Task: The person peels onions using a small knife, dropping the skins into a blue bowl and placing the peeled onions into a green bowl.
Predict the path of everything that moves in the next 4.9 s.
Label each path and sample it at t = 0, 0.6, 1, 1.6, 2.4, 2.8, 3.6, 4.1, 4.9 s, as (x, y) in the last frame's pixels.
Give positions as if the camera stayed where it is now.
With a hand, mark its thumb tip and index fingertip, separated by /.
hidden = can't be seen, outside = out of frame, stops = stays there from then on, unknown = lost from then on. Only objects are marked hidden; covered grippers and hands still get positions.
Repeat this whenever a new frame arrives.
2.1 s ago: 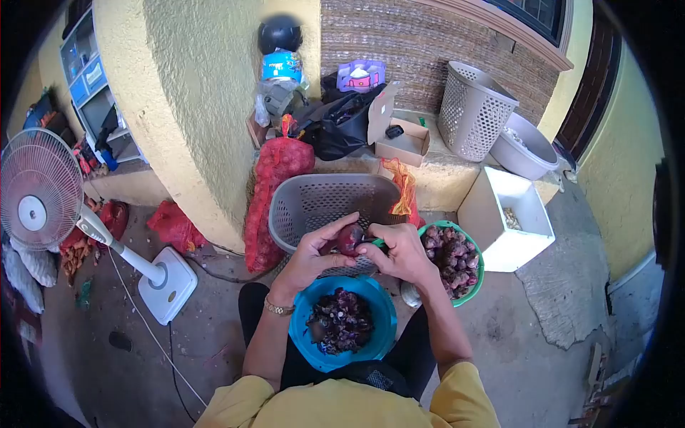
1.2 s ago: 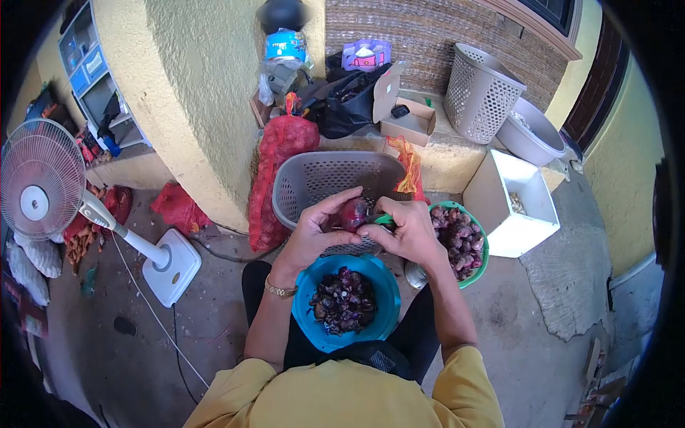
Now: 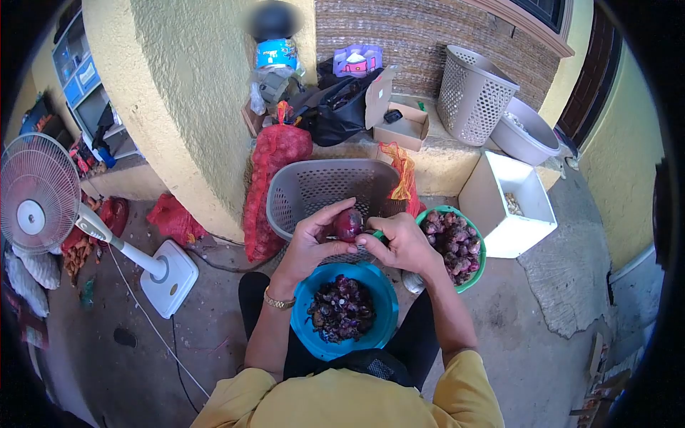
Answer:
right hand: (357, 243)/(376, 239) (357, 243)/(376, 231) (356, 249)/(376, 240) (355, 249)/(376, 232) (358, 244)/(378, 237) (356, 249)/(379, 233) (352, 250)/(384, 225) (353, 251)/(386, 226) (357, 254)/(391, 229)

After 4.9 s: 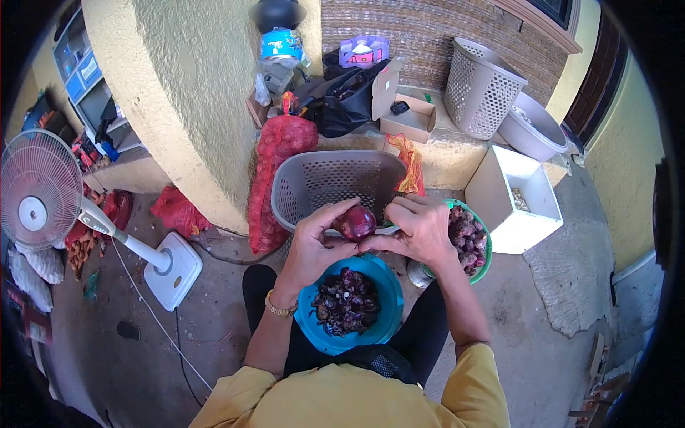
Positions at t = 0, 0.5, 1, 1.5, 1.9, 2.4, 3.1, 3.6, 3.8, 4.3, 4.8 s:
red onion: (358, 223) (358, 224) (358, 226) (359, 226) (360, 228) (358, 233) (356, 248) (359, 247) (359, 245) (353, 238) (352, 239)
small green-handled knife: (389, 220) (389, 219) (390, 223) (392, 220) (392, 223) (392, 223) (387, 235) (390, 234) (389, 232) (387, 223) (383, 230)
left hand: (360, 249)/(356, 199) (360, 247)/(357, 201) (360, 249)/(357, 203) (363, 251)/(357, 203) (365, 255)/(360, 203) (360, 260)/(358, 204) (352, 267)/(372, 234) (354, 266)/(375, 228) (354, 262)/(374, 230) (339, 240)/(359, 220) (326, 240)/(362, 226)
right hand: (364, 248)/(399, 223) (364, 244)/(403, 220) (363, 249)/(400, 223) (361, 252)/(403, 219) (362, 252)/(400, 224) (364, 257)/(403, 223) (369, 271)/(399, 231) (371, 268)/(399, 228) (371, 269)/(402, 229) (363, 260)/(400, 224) (360, 264)/(393, 229)

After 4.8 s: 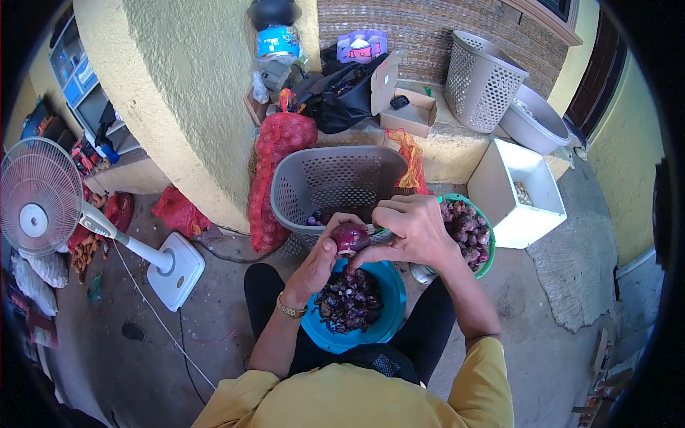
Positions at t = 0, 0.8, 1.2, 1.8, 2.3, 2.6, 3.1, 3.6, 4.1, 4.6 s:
left hand: (322, 241)/(360, 224) (329, 231)/(359, 228) (333, 225)/(360, 233) (339, 216)/(360, 233) (331, 220)/(361, 232) (334, 221)/(362, 234) (332, 221)/(362, 232) (329, 221)/(363, 231) (328, 237)/(366, 224) (335, 247)/(352, 217)
right hand: (358, 265)/(391, 228) (359, 262)/(393, 231) (363, 260)/(391, 225) (363, 252)/(391, 222) (362, 262)/(395, 222) (363, 268)/(393, 228) (363, 268)/(395, 232) (361, 258)/(396, 227) stops

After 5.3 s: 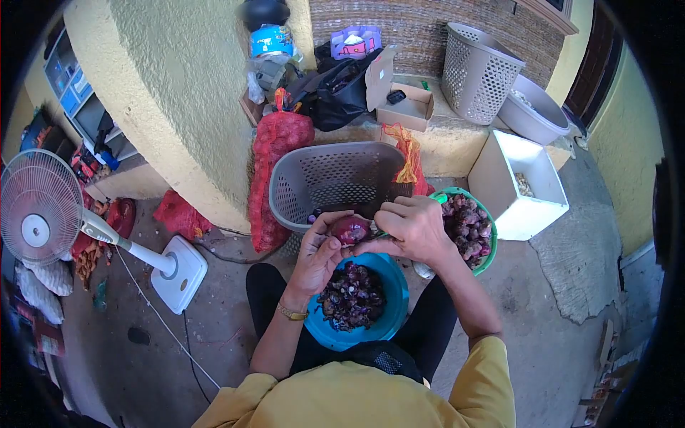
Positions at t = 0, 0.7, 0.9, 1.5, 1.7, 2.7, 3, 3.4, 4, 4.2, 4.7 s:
small green-handled knife: (383, 232) (385, 224) (385, 230) (388, 224) (388, 225) (388, 257) (387, 255) (386, 230) (383, 235) (382, 229) (383, 238)
left hand: (334, 239)/(348, 213) (344, 241)/(350, 211) (344, 237)/(348, 207) (354, 252)/(353, 213) (352, 250)/(353, 213) (338, 238)/(344, 206) (338, 242)/(339, 206) (347, 248)/(339, 211) stops
right hand: (365, 251)/(388, 224) (364, 241)/(391, 220) (366, 248)/(390, 224) (366, 254)/(396, 221) (368, 249)/(394, 224) (373, 271)/(395, 249) (376, 269)/(380, 250) (364, 253)/(387, 227) (366, 250)/(386, 228) (363, 249)/(388, 224) (366, 258)/(387, 231)

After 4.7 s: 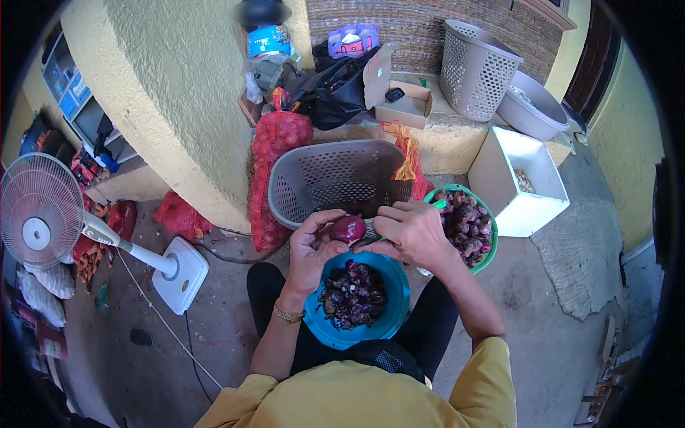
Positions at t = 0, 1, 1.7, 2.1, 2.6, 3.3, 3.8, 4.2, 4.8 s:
red onion: (347, 229) (351, 238) (349, 237) (351, 236) (347, 232) (326, 220) (332, 222) stops
small green-handled knife: (381, 235) (383, 237) (380, 244) (385, 232) (379, 250) (366, 265) (368, 223) (364, 227) (358, 258)
left hand: (348, 248)/(340, 211) (332, 241)/(352, 210) (332, 243)/(347, 212) (332, 242)/(346, 212) (332, 239)/(342, 214) (306, 218)/(323, 202) (310, 217)/(333, 203) (312, 220)/(336, 204) (312, 220)/(338, 209)
right hand: (364, 256)/(386, 228) (362, 262)/(384, 226) (363, 267)/(378, 233) (364, 263)/(387, 229) (362, 264)/(386, 242) (374, 270)/(359, 254) (347, 246)/(366, 215) (346, 245)/(362, 220) (346, 271)/(365, 252)

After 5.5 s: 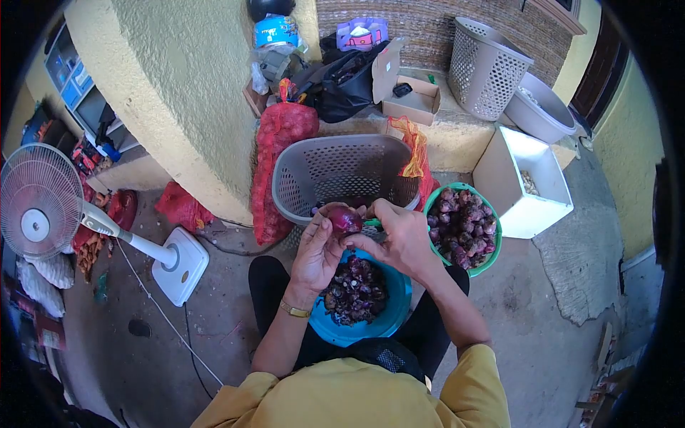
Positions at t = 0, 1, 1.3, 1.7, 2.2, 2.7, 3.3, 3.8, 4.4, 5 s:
small green-handled knife: (371, 224) (372, 255) (376, 240) (378, 224) (379, 234) stops
left hand: (324, 219)/(339, 206) (314, 215)/(334, 203) (321, 217)/(332, 201) (327, 228)/(342, 204) (329, 228)/(343, 206) (330, 235)/(345, 205) (333, 237)/(346, 209) stops
right hand: (349, 242)/(369, 216) (359, 264)/(376, 251) (358, 258)/(376, 234) (354, 246)/(376, 215) (355, 251)/(374, 221) (354, 254)/(373, 224) (356, 260)/(374, 235) stops

